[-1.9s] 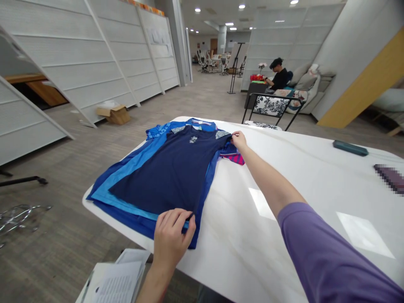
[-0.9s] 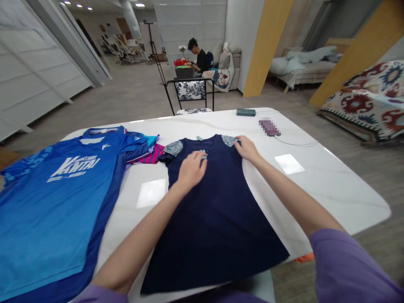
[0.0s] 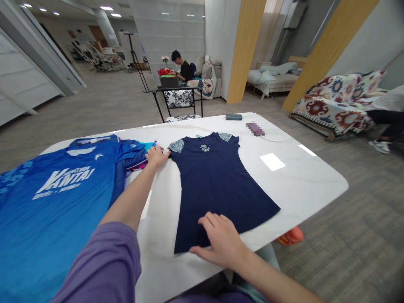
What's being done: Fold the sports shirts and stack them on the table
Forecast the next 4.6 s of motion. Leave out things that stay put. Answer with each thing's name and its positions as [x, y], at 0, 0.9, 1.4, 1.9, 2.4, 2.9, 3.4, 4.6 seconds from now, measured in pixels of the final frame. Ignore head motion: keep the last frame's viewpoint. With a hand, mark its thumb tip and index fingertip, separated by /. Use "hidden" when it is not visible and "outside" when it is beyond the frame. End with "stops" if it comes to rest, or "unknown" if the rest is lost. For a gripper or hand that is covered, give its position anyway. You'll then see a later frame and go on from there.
navy T-shirt with patterned shoulders: [213, 181] [218, 181] [233, 175] [234, 177] [232, 176] [231, 178] [229, 173] [225, 174]
left hand: [170, 151]/[162, 151] [174, 150]/[171, 150] [208, 130]/[204, 126] [207, 149]/[205, 144] [218, 153]/[213, 145] [244, 142]/[233, 139] [225, 131]/[223, 132] [228, 192]/[228, 179]
right hand: [191, 251]/[200, 226] [182, 252]/[184, 249] [245, 221]/[239, 220] [230, 237]/[226, 213] [233, 247]/[228, 214] [273, 199]/[278, 198] [272, 203]/[270, 201] [252, 243]/[249, 207]

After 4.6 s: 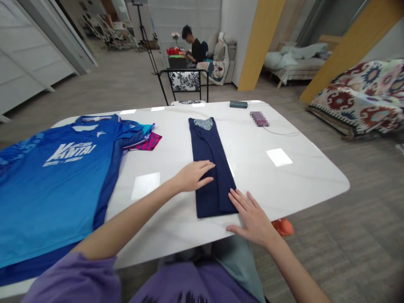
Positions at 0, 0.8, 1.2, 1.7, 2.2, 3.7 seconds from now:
navy T-shirt with patterned shoulders: [212, 160] [210, 216] [212, 202] [211, 184] [208, 176] [301, 169]
left hand: [212, 178]/[215, 166] outside [185, 193]/[183, 197] [205, 166]/[203, 155] [220, 219]/[221, 207] [193, 218]/[195, 205]
right hand: [228, 228]/[230, 194] outside [241, 191]/[240, 186] [210, 162]/[213, 151] [220, 159]/[225, 159] [281, 151]/[286, 144]

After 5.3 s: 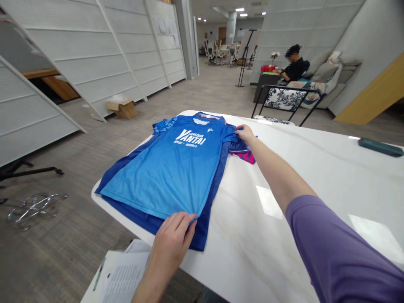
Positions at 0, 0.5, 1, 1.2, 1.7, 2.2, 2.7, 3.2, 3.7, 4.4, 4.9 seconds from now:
blue Yantai marathon T-shirt: [174, 164] [224, 193] [322, 238] [351, 253] [325, 221] [390, 240] [401, 260] [369, 234] outside outside [377, 247]
left hand: [193, 225]/[200, 218] outside/[310, 301] unknown
right hand: [233, 131]/[234, 128] [276, 146]/[276, 142] outside outside/[397, 182] [358, 169]/[361, 161] outside outside [299, 297]/[299, 301] outside outside outside

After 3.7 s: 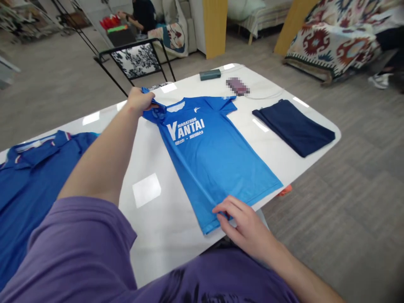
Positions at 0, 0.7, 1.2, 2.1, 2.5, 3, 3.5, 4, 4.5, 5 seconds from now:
blue Yantai marathon T-shirt: [208, 156] [221, 153] [217, 155] [202, 153] [209, 160] [214, 155] [224, 154] [225, 155] [205, 161] [206, 160]
left hand: [155, 96]/[152, 99] [190, 120]/[185, 113] [187, 115]/[184, 106] [177, 131]/[167, 123] [178, 131]/[168, 123] [187, 126]/[177, 117] [242, 99]/[235, 97] unknown
right hand: [220, 217]/[213, 215] [221, 233]/[212, 212] [221, 235]/[208, 205] [153, 105]/[159, 105] [179, 147]/[180, 143] [258, 198]/[257, 194] [278, 177]/[283, 178] [272, 177]/[269, 175] [242, 208]/[232, 200] [235, 208]/[232, 195]

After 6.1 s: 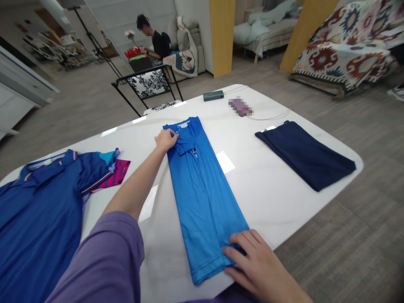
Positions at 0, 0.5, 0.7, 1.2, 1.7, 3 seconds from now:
blue Yantai marathon T-shirt: [201, 192] [200, 193] [199, 193] [193, 209] [191, 297] [195, 185]
left hand: [179, 135]/[174, 135] [185, 136]/[181, 129] [194, 143]/[190, 135] outside/[202, 274] outside [172, 164]/[163, 163]
right hand: [229, 266]/[225, 253] [231, 265]/[222, 240] [230, 272]/[223, 232] outside/[232, 259] outside [200, 156]/[207, 151]

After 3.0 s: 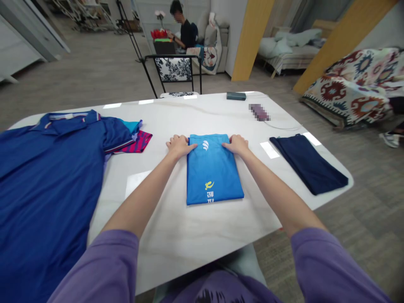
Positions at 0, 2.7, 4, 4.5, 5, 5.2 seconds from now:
blue Yantai marathon T-shirt: [213, 168] hidden hidden [312, 161] stops
royal blue polo shirt: [47, 189] outside outside [120, 207] [204, 184] [209, 183]
left hand: [197, 145]/[188, 143] outside outside [205, 296]/[199, 287] [295, 247]/[294, 237] [209, 208]/[208, 190]
right hand: [223, 144]/[229, 142] [104, 143]/[115, 143] unknown

